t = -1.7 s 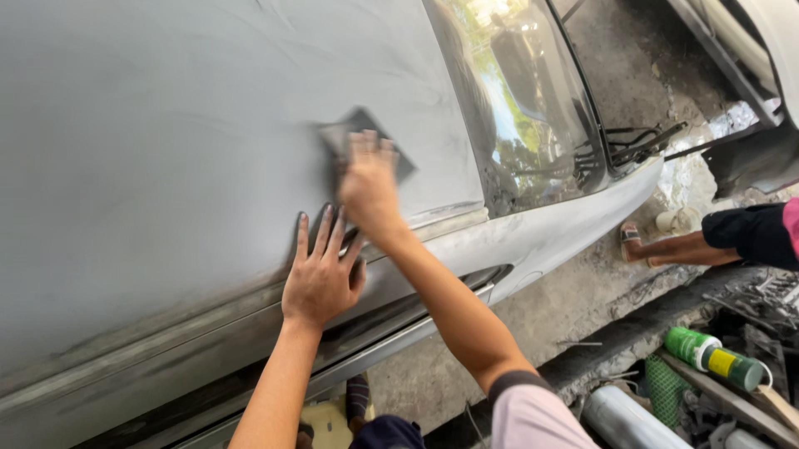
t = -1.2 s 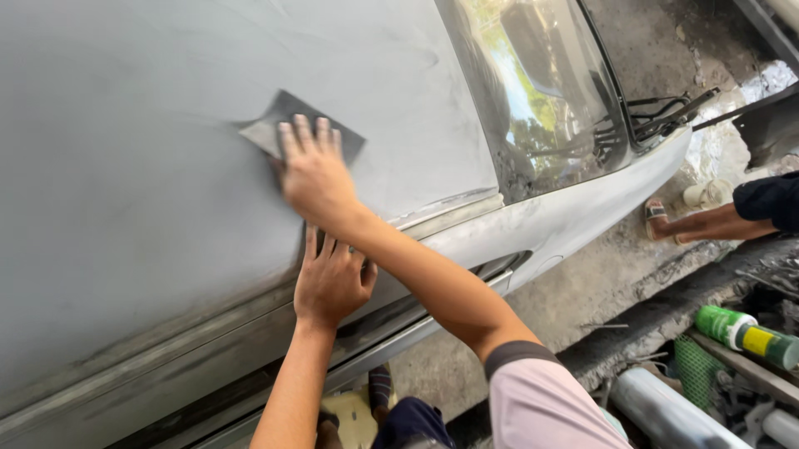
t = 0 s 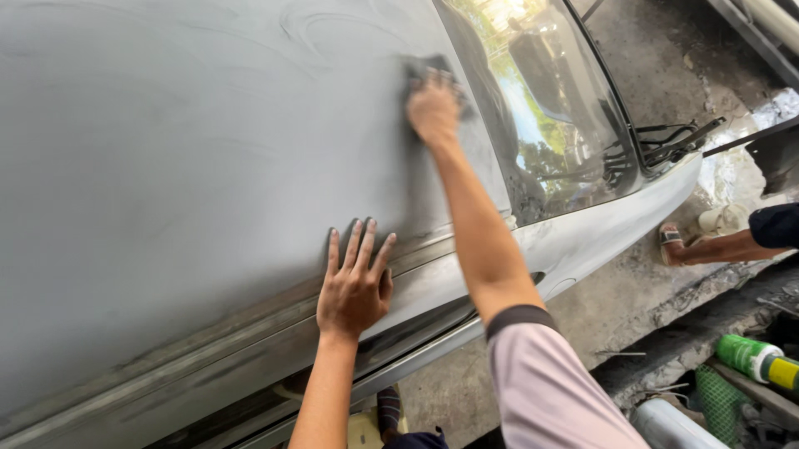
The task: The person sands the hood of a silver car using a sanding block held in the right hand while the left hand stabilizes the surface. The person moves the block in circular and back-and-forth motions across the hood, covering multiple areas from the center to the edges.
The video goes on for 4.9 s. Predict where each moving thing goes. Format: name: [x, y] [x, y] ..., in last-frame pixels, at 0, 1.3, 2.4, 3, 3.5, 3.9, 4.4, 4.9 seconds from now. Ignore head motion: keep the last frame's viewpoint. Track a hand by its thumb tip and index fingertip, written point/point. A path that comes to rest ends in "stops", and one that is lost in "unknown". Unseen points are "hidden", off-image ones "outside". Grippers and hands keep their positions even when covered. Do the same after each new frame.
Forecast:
dark gray sandpaper sheet: [436, 87] [406, 140] [397, 170] [452, 171] [492, 197] [480, 173] [451, 172] [420, 166]
left hand: [384, 269]/[390, 234] [381, 268]/[388, 232] [386, 275]/[387, 243] [387, 272]/[391, 237] [387, 271]/[379, 232] [386, 271]/[379, 232] [385, 270]/[379, 232] [377, 271]/[370, 233]
right hand: [415, 78]/[430, 64] [395, 151]/[407, 126] [390, 176]/[399, 146] [437, 189]/[447, 171] [463, 196]/[478, 180] [454, 179]/[470, 167] [434, 172]/[452, 152] [404, 185]/[400, 155]

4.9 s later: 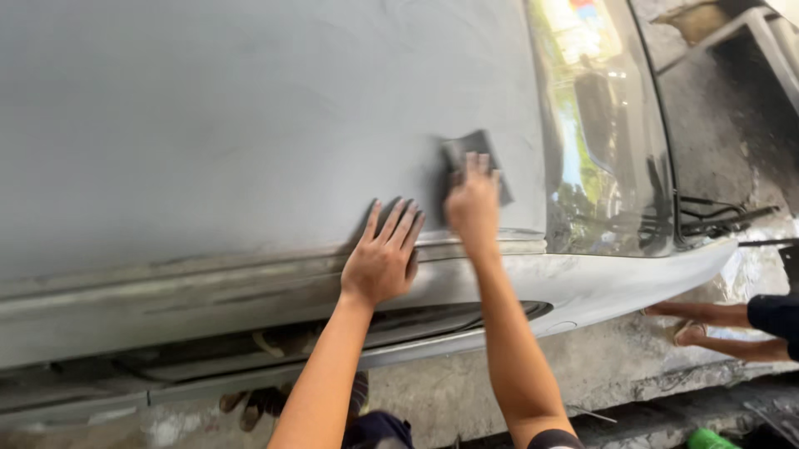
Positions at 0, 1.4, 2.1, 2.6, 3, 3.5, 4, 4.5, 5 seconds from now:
dark gray sandpaper sheet: [474, 168] [448, 164] [466, 194] [423, 175] [476, 160] [468, 168] [437, 158] [587, 191] [518, 221]
left hand: [411, 254]/[414, 217] [408, 253]/[411, 216] [409, 257]/[415, 218] [414, 255]/[417, 217] [412, 249]/[416, 213] [415, 249]/[419, 211] [415, 253]/[416, 217] [423, 244]/[430, 208] [420, 252]/[427, 212]
right hand: [454, 182]/[459, 153] [437, 171]/[448, 144] [446, 193]/[463, 163] [418, 200]/[425, 163] [455, 175]/[471, 147] [452, 180]/[463, 156] [425, 172]/[438, 141] [619, 191]/[600, 187] [537, 228]/[554, 218]

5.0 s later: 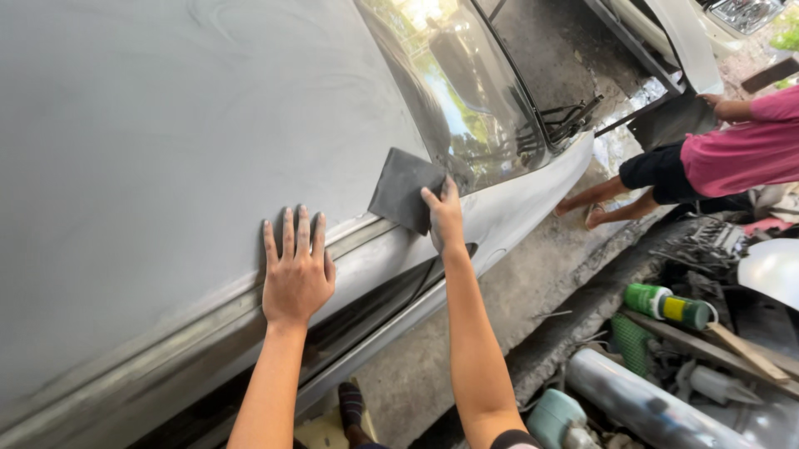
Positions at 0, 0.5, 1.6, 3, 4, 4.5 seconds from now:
dark gray sandpaper sheet: [408, 191] [383, 176] [403, 318] [354, 207] [306, 225] [319, 194]
left hand: [325, 255]/[317, 217] [322, 250]/[317, 213] [348, 283]/[350, 248] [309, 251]/[307, 221] [318, 289]/[311, 265] [316, 287]/[309, 258]
right hand: [425, 191]/[437, 177] [391, 199]/[389, 175] [433, 312]/[416, 301] [394, 238]/[383, 212] [339, 241]/[300, 225] [358, 224]/[326, 198]

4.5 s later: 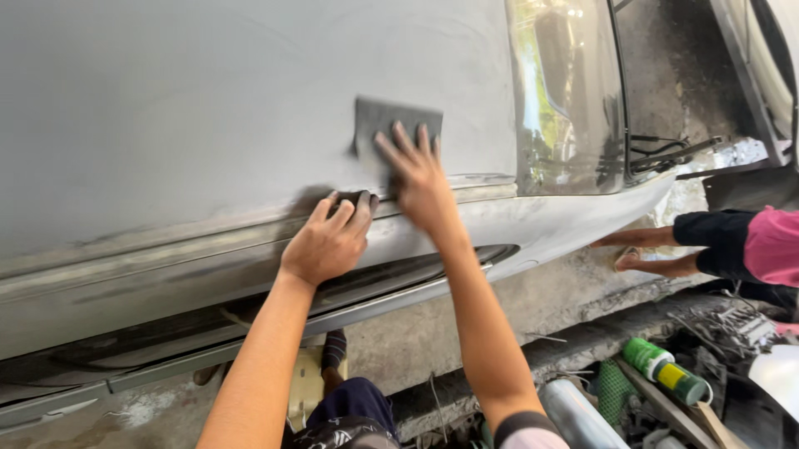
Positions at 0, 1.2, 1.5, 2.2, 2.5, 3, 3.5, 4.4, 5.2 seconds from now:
dark gray sandpaper sheet: [397, 135] [435, 126] [419, 136] [481, 84] [426, 59] [476, 33] [476, 23] outside outside
left hand: [365, 229]/[368, 197] [363, 228]/[371, 194] [362, 228]/[369, 194] [359, 223]/[368, 192] [356, 222]/[368, 190] [355, 224]/[373, 192] [357, 224]/[371, 185] stops
right hand: [425, 180]/[402, 142] [458, 171]/[447, 136] [441, 163]/[422, 126] [451, 109]/[450, 77] [442, 114]/[415, 65] [459, 69]/[451, 30] [443, 41]/[446, 8] [451, 5]/outside outside

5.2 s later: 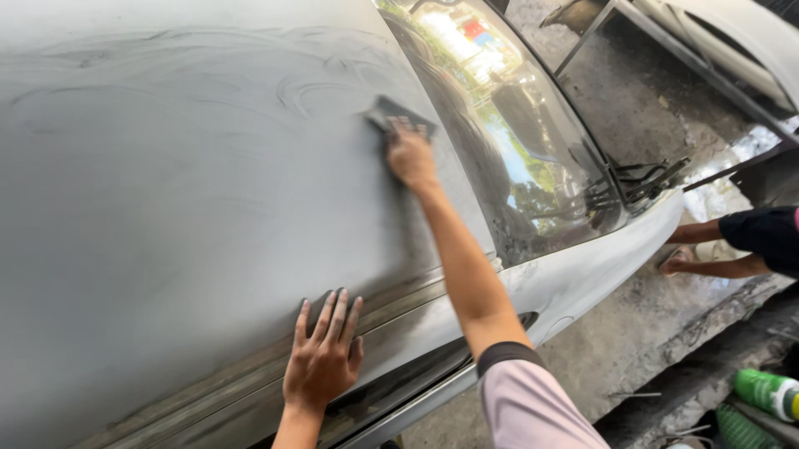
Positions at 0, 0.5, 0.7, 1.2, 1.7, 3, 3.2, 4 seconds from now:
dark gray sandpaper sheet: [401, 121] [426, 144] [363, 192] [373, 187] [425, 194] [443, 210] [348, 234] [389, 232]
left hand: [358, 337]/[357, 297] [357, 334]/[358, 295] [357, 333]/[357, 297] [355, 331]/[357, 297] [356, 331]/[357, 297] [358, 334]/[359, 298] [358, 335]/[358, 304] [387, 262]/[411, 236]
right hand: [381, 130]/[381, 109] [405, 168]/[397, 144] [389, 206]/[372, 181] [398, 216]/[378, 189] [423, 233]/[415, 209] [418, 228]/[412, 203] [369, 275]/[365, 239] [462, 233]/[480, 215]

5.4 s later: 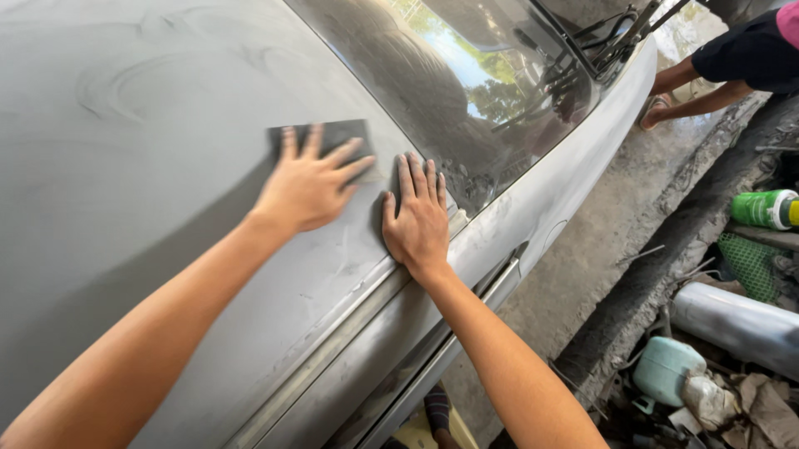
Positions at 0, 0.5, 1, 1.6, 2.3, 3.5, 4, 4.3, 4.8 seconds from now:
dark gray sandpaper sheet: [321, 152] [319, 151] [313, 124] [211, 85] [301, 163] [248, 83] [243, 127] [348, 158] [325, 167]
left hand: [346, 183]/[357, 156] [346, 186]/[356, 152] [355, 151]/[363, 118] [274, 96]/[267, 57] [339, 195]/[348, 157] [308, 98]/[312, 67] [298, 135]/[287, 96] [383, 185]/[392, 152] [369, 186]/[376, 154]
right hand: [387, 194]/[406, 156] [386, 196]/[406, 156] [390, 194]/[411, 154] [388, 188]/[406, 148] [384, 191]/[403, 152] [382, 195]/[406, 157] [372, 184]/[416, 146] [452, 200]/[466, 158] [456, 212]/[452, 185]

